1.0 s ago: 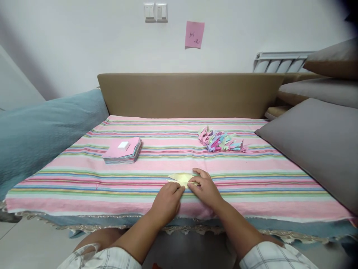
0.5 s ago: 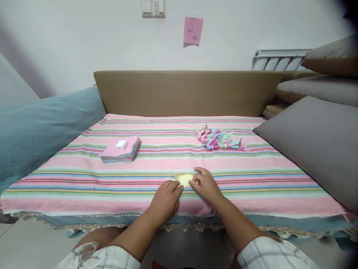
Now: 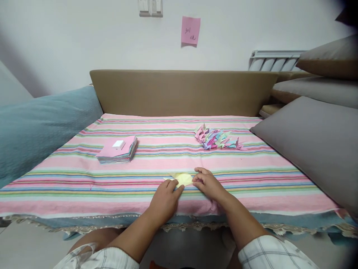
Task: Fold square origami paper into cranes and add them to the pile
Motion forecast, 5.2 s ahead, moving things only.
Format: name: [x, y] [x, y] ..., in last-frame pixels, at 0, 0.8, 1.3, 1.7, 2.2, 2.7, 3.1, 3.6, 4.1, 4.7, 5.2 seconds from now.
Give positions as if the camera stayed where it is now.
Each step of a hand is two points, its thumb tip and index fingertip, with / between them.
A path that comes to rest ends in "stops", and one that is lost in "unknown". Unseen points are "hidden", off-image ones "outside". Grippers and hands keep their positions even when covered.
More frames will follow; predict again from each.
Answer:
left hand: [177, 194]/[184, 186] [178, 195]/[187, 185] [178, 195]/[187, 185] [178, 195]/[187, 185] [178, 195]/[187, 185] [178, 194]/[185, 186] [173, 194]/[178, 188] [173, 190]/[171, 186] [184, 199]/[181, 185] [176, 187]/[183, 186] [181, 192]/[182, 190]
right hand: [194, 183]/[192, 182] [193, 187]/[194, 183] [191, 181]/[195, 186] [191, 182]/[195, 185] [190, 183]/[196, 183] [195, 182]/[195, 178] [195, 182]/[194, 177] [194, 183]/[191, 181] [185, 188]/[186, 194] [193, 187]/[184, 180] [185, 190]/[183, 190]

